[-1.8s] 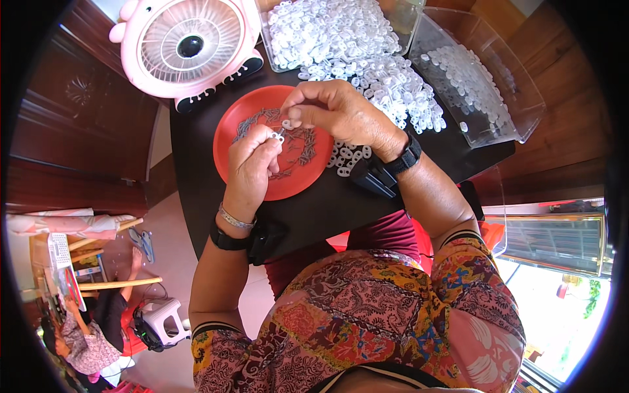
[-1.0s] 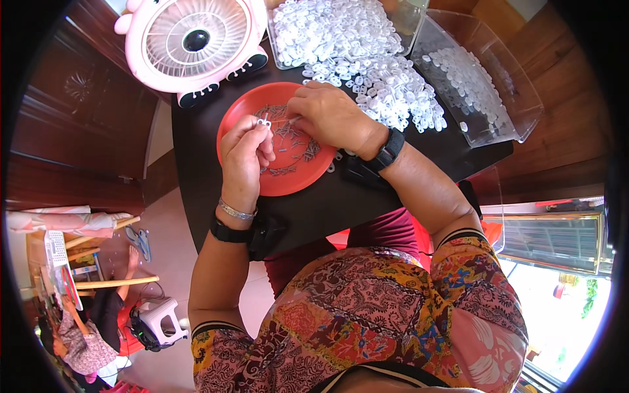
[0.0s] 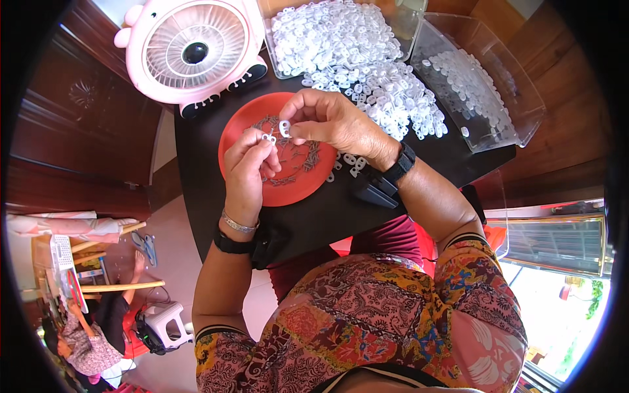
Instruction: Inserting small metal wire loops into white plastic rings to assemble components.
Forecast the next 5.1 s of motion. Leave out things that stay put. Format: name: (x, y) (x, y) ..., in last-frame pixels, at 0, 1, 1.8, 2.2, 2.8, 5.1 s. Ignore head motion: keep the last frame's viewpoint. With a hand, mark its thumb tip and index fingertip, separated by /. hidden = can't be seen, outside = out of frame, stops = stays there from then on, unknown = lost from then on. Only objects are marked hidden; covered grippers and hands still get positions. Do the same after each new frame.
white plastic two-hole base piece: (269, 139) (281, 143) (277, 143) (278, 146) (282, 145) (281, 150)
white plastic oval cap piece: (285, 129) (285, 133) (278, 138) (278, 140) (282, 142) (270, 138)
left hand: (263, 140)/(270, 151) (278, 144)/(282, 156) (267, 140)/(282, 142) (270, 137)/(284, 142) (269, 143)/(285, 148) (265, 141)/(275, 148)
right hand: (291, 132)/(282, 123) (293, 135)/(280, 129) (285, 152)/(271, 134) (286, 155)/(272, 134) (280, 158)/(273, 139) (285, 154)/(291, 158)

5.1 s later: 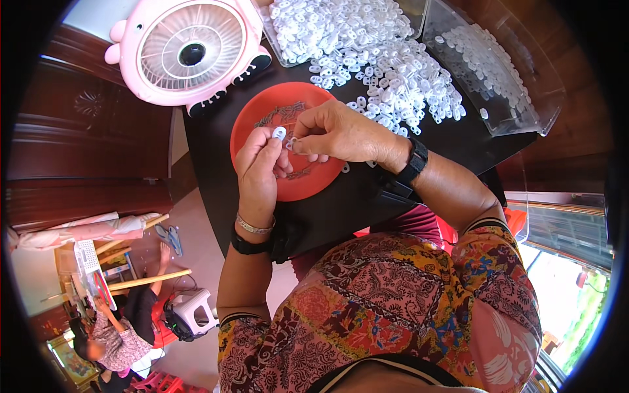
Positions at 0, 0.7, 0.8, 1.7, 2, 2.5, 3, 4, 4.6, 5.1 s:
white plastic oval cap piece: (279, 134) (287, 138) (285, 139) (296, 145) (299, 146) hidden hidden hidden hidden hidden
white plastic two-hole base piece: hidden hidden hidden hidden hidden hidden hidden (281, 130) (281, 129) (255, 123)
left hand: (274, 137)/(285, 142) (281, 139)/(289, 148) (280, 142)/(288, 150) (284, 145)/(290, 162) (288, 145)/(297, 161) (277, 136)/(288, 150) (279, 127)/(287, 140) (270, 123)/(288, 135) (276, 131)/(288, 134) (253, 124)/(268, 132)
right hand: (296, 148)/(303, 151) (296, 149)/(302, 151) (296, 152)/(300, 151) (297, 164)/(297, 143) (300, 161)/(303, 146) (327, 94)/(330, 70) (415, 101)/(414, 94) (288, 128)/(282, 118) (284, 126)/(278, 122) (290, 145)/(280, 138)

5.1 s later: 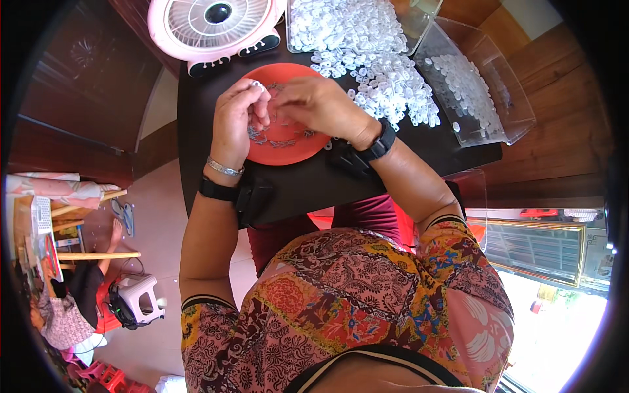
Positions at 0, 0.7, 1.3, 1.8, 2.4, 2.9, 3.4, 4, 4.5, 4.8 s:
white plastic two-hole base piece: (258, 85) (253, 85) (256, 87) (261, 90) (290, 104) (272, 96) stops
left hand: (255, 86)/(266, 97) (249, 86)/(261, 97) (252, 88)/(265, 98) (257, 89)/(270, 102) (290, 109)/(291, 111) (266, 97)/(276, 109) (259, 94)/(268, 105) (259, 94)/(270, 103) (264, 96)/(273, 107) (265, 95)/(273, 108)
right hand: (282, 115)/(275, 106) (292, 113)/(292, 109) (289, 115)/(288, 105) (288, 92)/(283, 97) (285, 84)/(290, 107) (285, 98)/(287, 107) (284, 108)/(287, 105) (285, 106)/(286, 100) (284, 113)/(281, 109) (285, 112)/(280, 108)

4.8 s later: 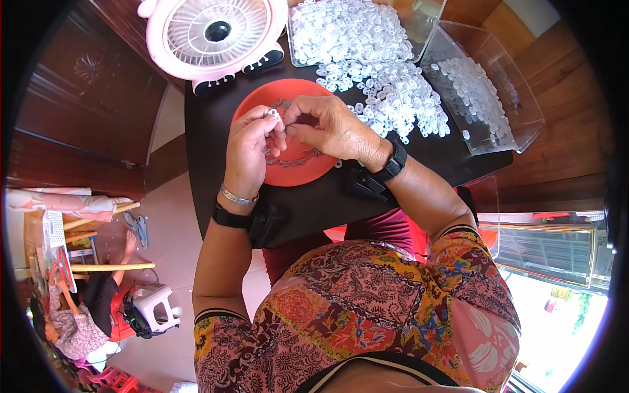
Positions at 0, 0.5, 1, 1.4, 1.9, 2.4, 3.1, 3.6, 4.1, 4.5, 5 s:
white plastic two-hole base piece: (273, 114) (274, 113) (288, 119) (278, 115) (289, 120) (279, 116) (286, 118) (275, 111) (280, 115) (283, 119) (285, 120)
left hand: (270, 115)/(279, 128) (270, 114)/(279, 127) (286, 124)/(293, 131) (277, 119)/(285, 128) (288, 124)/(292, 132) (275, 119)/(283, 130) (283, 123)/(290, 132) (272, 113)/(281, 124) (281, 118)/(288, 128) (283, 122)/(292, 135) (286, 123)/(292, 137)
right hand: (292, 132)/(287, 127) (289, 131)/(289, 125) (292, 115)/(295, 121) (292, 121)/(290, 121) (296, 120)/(295, 121) (294, 127)/(296, 124) (295, 119)/(300, 122) (300, 107)/(302, 114) (293, 116)/(292, 118) stops

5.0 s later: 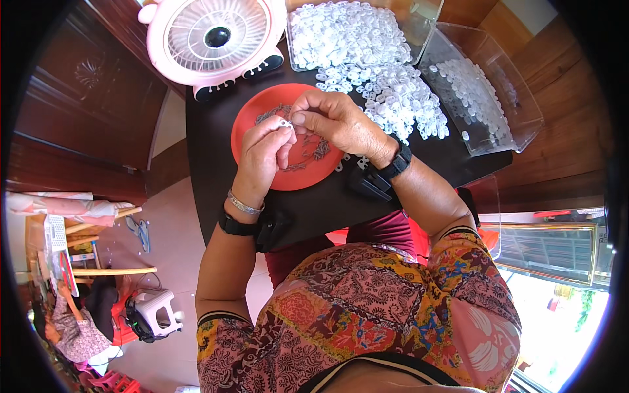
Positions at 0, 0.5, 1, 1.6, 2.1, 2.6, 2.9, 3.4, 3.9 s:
left hand: (286, 128)/(293, 142) (291, 132)/(298, 146) (276, 118)/(292, 132) (285, 125)/(298, 132) (282, 125)/(289, 136) (288, 126)/(296, 131) (291, 130)/(293, 142) (297, 133)/(300, 146) (290, 124)/(294, 137)
right hand: (297, 118)/(294, 123) (298, 123)/(300, 125) (295, 119)/(294, 114) (297, 133)/(293, 115) (297, 133)/(290, 114) (296, 119)/(289, 119) (295, 122)/(293, 121) (297, 126)/(300, 126) (347, 88)/(349, 83)

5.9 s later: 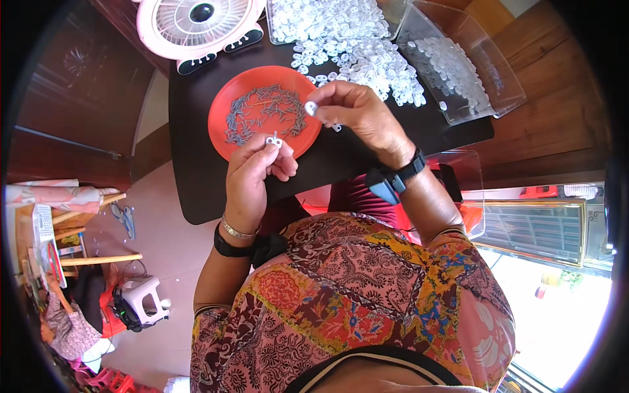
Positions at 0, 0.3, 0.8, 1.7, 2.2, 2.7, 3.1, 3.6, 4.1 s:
white plastic two-hole base piece: (273, 142) (275, 144) (275, 149) (276, 151) (282, 148) (287, 156) stops
white plastic oval cap piece: (312, 108) (288, 124) (280, 135) (278, 144) (281, 140) (288, 152) stops
left hand: (269, 145)/(286, 153) (270, 145)/(286, 157) (273, 151)/(282, 166) (274, 152)/(283, 165) (269, 147)/(290, 148) (275, 146)/(294, 147) (266, 149)/(290, 146) (258, 156)/(280, 155) (270, 153)/(292, 156)
right hand: (318, 113)/(310, 103) (298, 126)/(288, 116) (290, 137)/(280, 130) (286, 151)/(279, 144) (289, 155)/(284, 134) (287, 162)/(281, 140) (285, 162)/(278, 143) (277, 170)/(272, 152) (285, 171)/(287, 148)

